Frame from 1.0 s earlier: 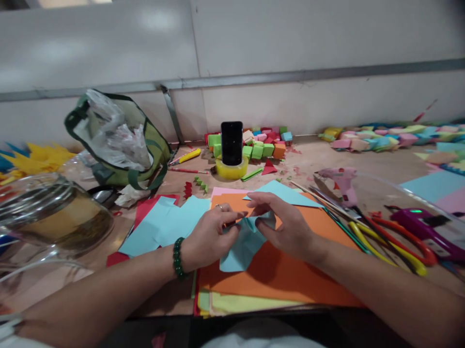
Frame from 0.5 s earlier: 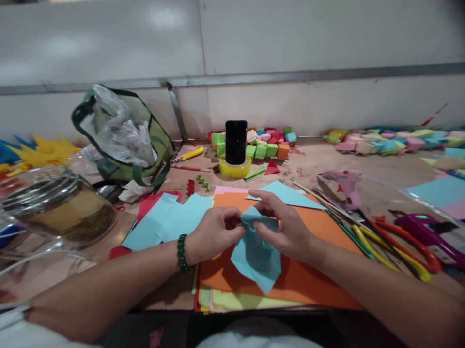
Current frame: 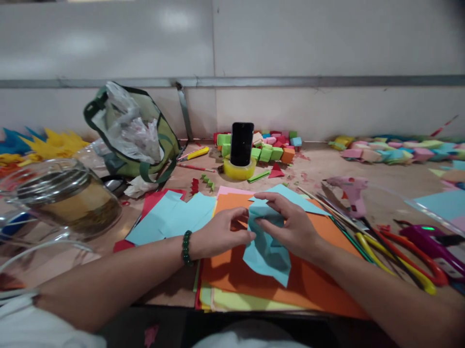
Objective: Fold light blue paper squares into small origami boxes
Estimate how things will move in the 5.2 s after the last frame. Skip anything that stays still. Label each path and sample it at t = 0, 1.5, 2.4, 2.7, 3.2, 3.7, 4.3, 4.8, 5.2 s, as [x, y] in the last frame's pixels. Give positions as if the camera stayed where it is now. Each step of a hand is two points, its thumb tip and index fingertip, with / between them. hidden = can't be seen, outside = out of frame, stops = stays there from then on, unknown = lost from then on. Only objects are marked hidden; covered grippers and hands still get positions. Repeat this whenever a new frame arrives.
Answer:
light blue origami paper: [267, 246] [253, 228] [256, 243] [258, 234] [251, 230] [258, 248] [249, 224] [252, 242] [257, 246]
left hand: [256, 237]/[257, 226] [236, 214]/[240, 219] [238, 227]/[243, 230] [243, 219]/[246, 223] [240, 214]/[243, 218] [238, 226]/[240, 233] [239, 213]/[239, 216] [236, 219]/[232, 226] [242, 229]/[243, 228]
right hand: [261, 219]/[255, 199] [263, 201]/[264, 199] [251, 224]/[252, 220] [255, 217]/[253, 207] [257, 213]/[255, 212] [254, 223]/[252, 225] [258, 216]/[260, 213] [252, 223]/[254, 223] [253, 224]/[251, 218]

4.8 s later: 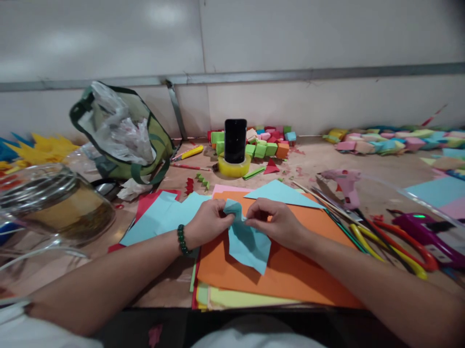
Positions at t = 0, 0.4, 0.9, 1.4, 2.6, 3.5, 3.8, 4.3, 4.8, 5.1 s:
light blue origami paper: [248, 239] [252, 243] [250, 241] [251, 247] [255, 249] [256, 249] [259, 246] [245, 243] [256, 253] [256, 256]
left hand: [231, 217]/[228, 224] [237, 226]/[238, 226] [233, 220]/[237, 222] [234, 225]/[237, 228] unknown
right hand: [246, 220]/[249, 220] [248, 221]/[246, 215] [250, 222]/[253, 226] [251, 226]/[247, 223] [250, 217]/[248, 209] [250, 226]/[251, 229] [251, 216]/[253, 219] [256, 215]/[249, 211] [251, 222]/[249, 224] [251, 223]/[250, 227]

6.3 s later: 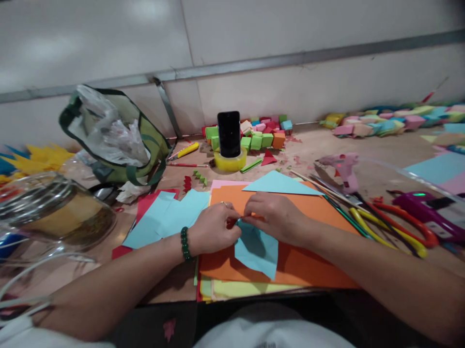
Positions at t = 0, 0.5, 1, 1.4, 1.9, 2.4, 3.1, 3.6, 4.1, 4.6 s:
light blue origami paper: [256, 248] [255, 244] [255, 251] [254, 247] [253, 248] [247, 232] [255, 193] [235, 193] [246, 214] [246, 224]
left hand: [232, 226]/[233, 231] [234, 222]/[229, 231] [233, 227]/[229, 230] [235, 221]/[236, 232] [242, 219]/[243, 222] unknown
right hand: [245, 217]/[248, 220] [246, 217]/[244, 219] [247, 215]/[247, 219] [247, 216]/[247, 218] [250, 214]/[251, 218] [256, 207]/[248, 202] [258, 190]/[260, 185] [243, 208]/[246, 192] [254, 203]/[249, 190] [261, 214]/[246, 218]

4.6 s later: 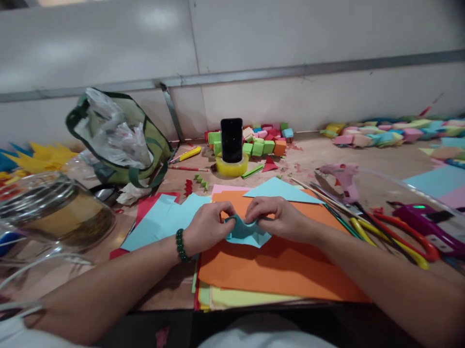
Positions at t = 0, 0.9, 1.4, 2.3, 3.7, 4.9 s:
light blue origami paper: [246, 231] [246, 240] [246, 234] [247, 228] [246, 225] [240, 216]
left hand: [230, 221]/[233, 220] [234, 232]/[239, 226] [235, 229]/[239, 228] [240, 225]/[239, 226] [234, 229]/[245, 223] [231, 216]/[235, 213]
right hand: [262, 221]/[246, 225] [257, 228]/[241, 210] [248, 229]/[241, 207] [248, 221]/[244, 193] [248, 227]/[239, 204] [249, 216]/[246, 212]

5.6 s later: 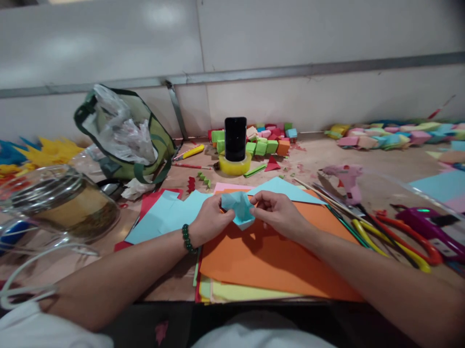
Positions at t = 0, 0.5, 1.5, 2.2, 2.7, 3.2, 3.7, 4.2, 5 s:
light blue origami paper: [239, 209] [240, 216] [243, 221] [236, 207] [240, 219] [245, 227] [242, 222] [244, 231] [247, 224]
left hand: [231, 212]/[234, 213] [233, 216]/[230, 219] [240, 221]/[240, 225] [234, 205]/[233, 207] [239, 217]/[235, 219] [244, 230]/[251, 218] [237, 223]/[239, 220] [243, 229]/[241, 229] [243, 220]/[245, 215]
right hand: [251, 211]/[250, 207] [254, 218]/[248, 218] [250, 220]/[245, 222] [250, 210]/[246, 207] [249, 216]/[252, 220] [262, 213]/[265, 213] [265, 217]/[264, 219] [260, 225]/[254, 224] [259, 224]/[252, 224]

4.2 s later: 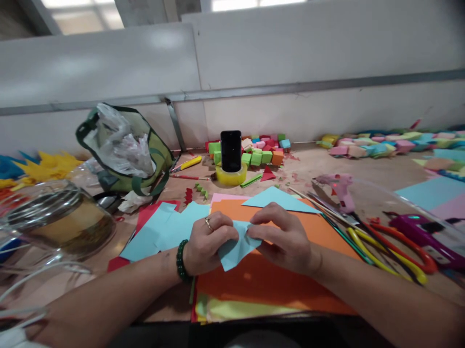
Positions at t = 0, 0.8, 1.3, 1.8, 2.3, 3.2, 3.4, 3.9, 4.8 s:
light blue origami paper: [239, 244] [242, 236] [243, 231] [240, 228] [240, 227] [243, 237] stops
left hand: [239, 241]/[237, 241] [238, 232]/[241, 227] [240, 226]/[235, 234] [240, 222]/[240, 227] [238, 222]/[236, 229] [239, 227]/[238, 236] [239, 226]/[239, 235] [237, 230]/[237, 238] [237, 237]/[239, 238]
right hand: [255, 237]/[248, 236] [254, 236]/[247, 236] [250, 226]/[247, 226] [246, 223]/[249, 227] [249, 223]/[242, 221] [247, 225]/[249, 219] [248, 227]/[245, 210] [247, 233]/[243, 214] [247, 234]/[247, 235]

